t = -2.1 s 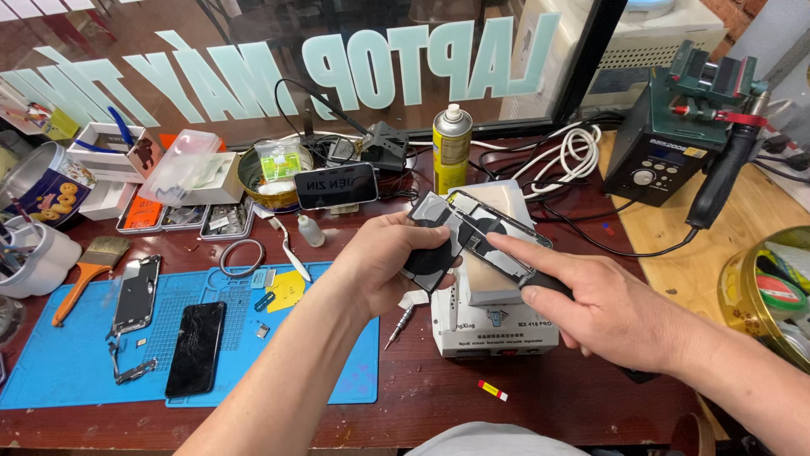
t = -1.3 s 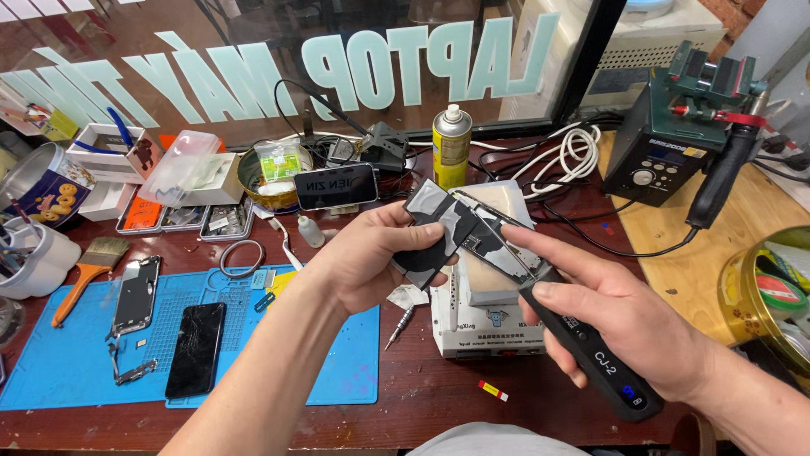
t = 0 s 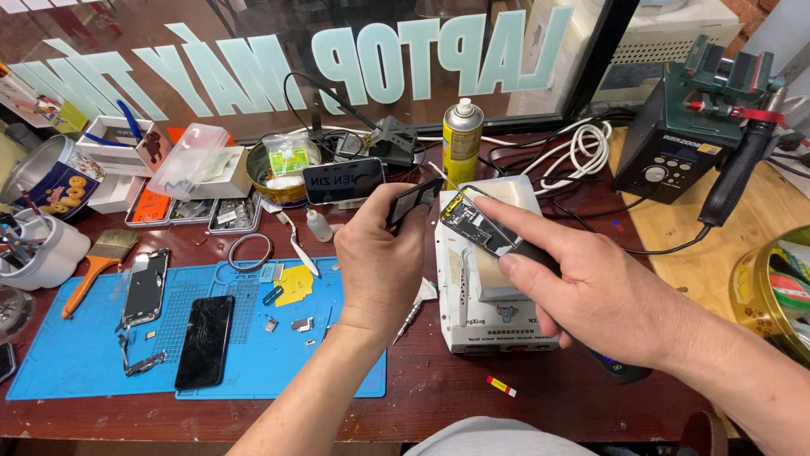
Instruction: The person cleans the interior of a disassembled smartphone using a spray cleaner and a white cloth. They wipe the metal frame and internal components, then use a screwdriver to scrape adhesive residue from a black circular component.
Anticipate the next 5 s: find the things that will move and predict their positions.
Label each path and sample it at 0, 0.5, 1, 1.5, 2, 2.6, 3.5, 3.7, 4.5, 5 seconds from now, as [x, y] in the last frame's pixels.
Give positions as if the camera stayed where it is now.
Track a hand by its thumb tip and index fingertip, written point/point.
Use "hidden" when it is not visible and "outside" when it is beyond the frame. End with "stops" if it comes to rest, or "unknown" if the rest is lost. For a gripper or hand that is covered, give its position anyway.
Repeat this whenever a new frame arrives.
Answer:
black and gray flat phone component with circular patch: [413, 203] [421, 229] [423, 230] [429, 232] [424, 242] [428, 239] [424, 234] [419, 233] [431, 231] [425, 230]
black CJ-2 electric glue remover screwdriver: [557, 289] [566, 287] [571, 312] [571, 323] [567, 308] [563, 314] [559, 311] [555, 309] [564, 313] [561, 318]
left hand: [422, 203]/[421, 192] [422, 213]/[419, 197] [435, 223]/[433, 176] [442, 223]/[446, 187] [436, 231]/[442, 204] [436, 228]/[441, 205] [431, 223]/[438, 200] [430, 221]/[437, 200] [436, 218]/[443, 196] [431, 219]/[436, 195]
right hand: [508, 267]/[482, 204] [512, 267]/[486, 205] [517, 292]/[485, 232] [519, 297]/[493, 241] [514, 289]/[482, 228] [511, 302]/[476, 242] [507, 296]/[476, 239] [510, 298]/[474, 234] [513, 298]/[482, 239] [510, 297]/[484, 239]

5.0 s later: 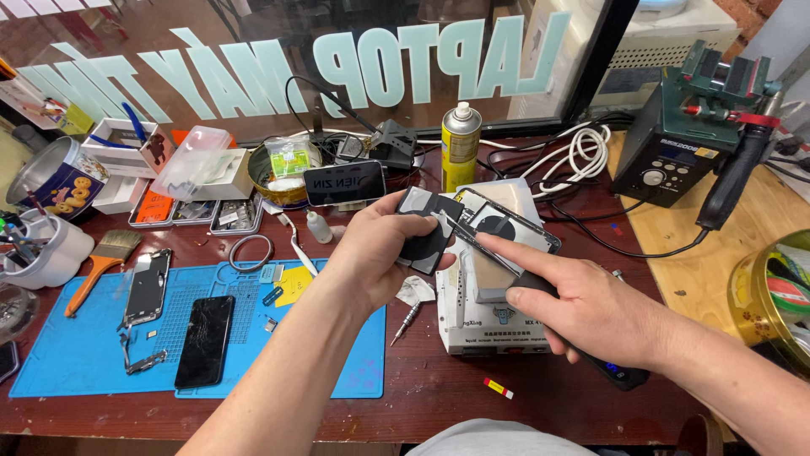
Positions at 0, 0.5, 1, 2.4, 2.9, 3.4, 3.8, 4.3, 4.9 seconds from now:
black and gray flat phone component with circular patch: [427, 231] [430, 234] [419, 230] [431, 223] [443, 218] [428, 236] [430, 235] [422, 229] [429, 223]
left hand: [433, 219]/[437, 196] [435, 218]/[435, 200] [427, 216]/[426, 198] [434, 209]/[428, 190] [447, 204]/[448, 185] [428, 226]/[430, 206] [434, 226]/[437, 207] [427, 222]/[428, 202] [420, 213]/[435, 190]

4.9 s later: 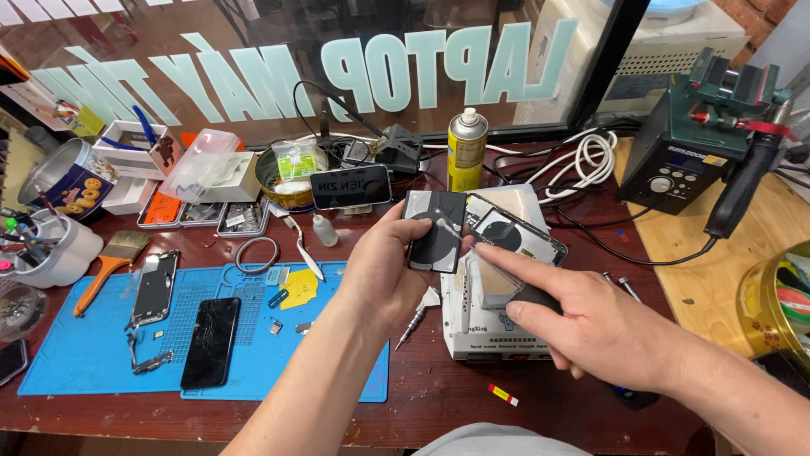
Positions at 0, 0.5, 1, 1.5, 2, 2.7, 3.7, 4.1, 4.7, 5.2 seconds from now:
black and gray flat phone component with circular patch: [434, 231] [432, 229] [434, 232] [414, 236] [429, 230] [438, 235] [424, 229] [433, 229] [415, 211] [411, 210]
black CJ-2 electric glue remover screwdriver: [562, 327] [582, 329] [578, 321] [562, 322] [564, 318] [561, 310] [569, 317] [566, 302] [564, 316] [557, 320]
left hand: [425, 221]/[440, 198] [425, 220]/[433, 188] [433, 221]/[440, 194] [418, 223]/[424, 204] [430, 220]/[439, 202] [437, 227]/[448, 203] [420, 215]/[425, 204] [405, 220]/[409, 222] [410, 222]/[414, 209] [423, 213]/[431, 214]
right hand: [507, 313]/[477, 247] [525, 319]/[495, 258] [523, 308]/[492, 246] [513, 308]/[478, 240] [511, 304]/[484, 244] [508, 290]/[480, 232] [520, 264]/[502, 210] [530, 247]/[513, 208] [513, 283]/[493, 231] [511, 294]/[496, 234]

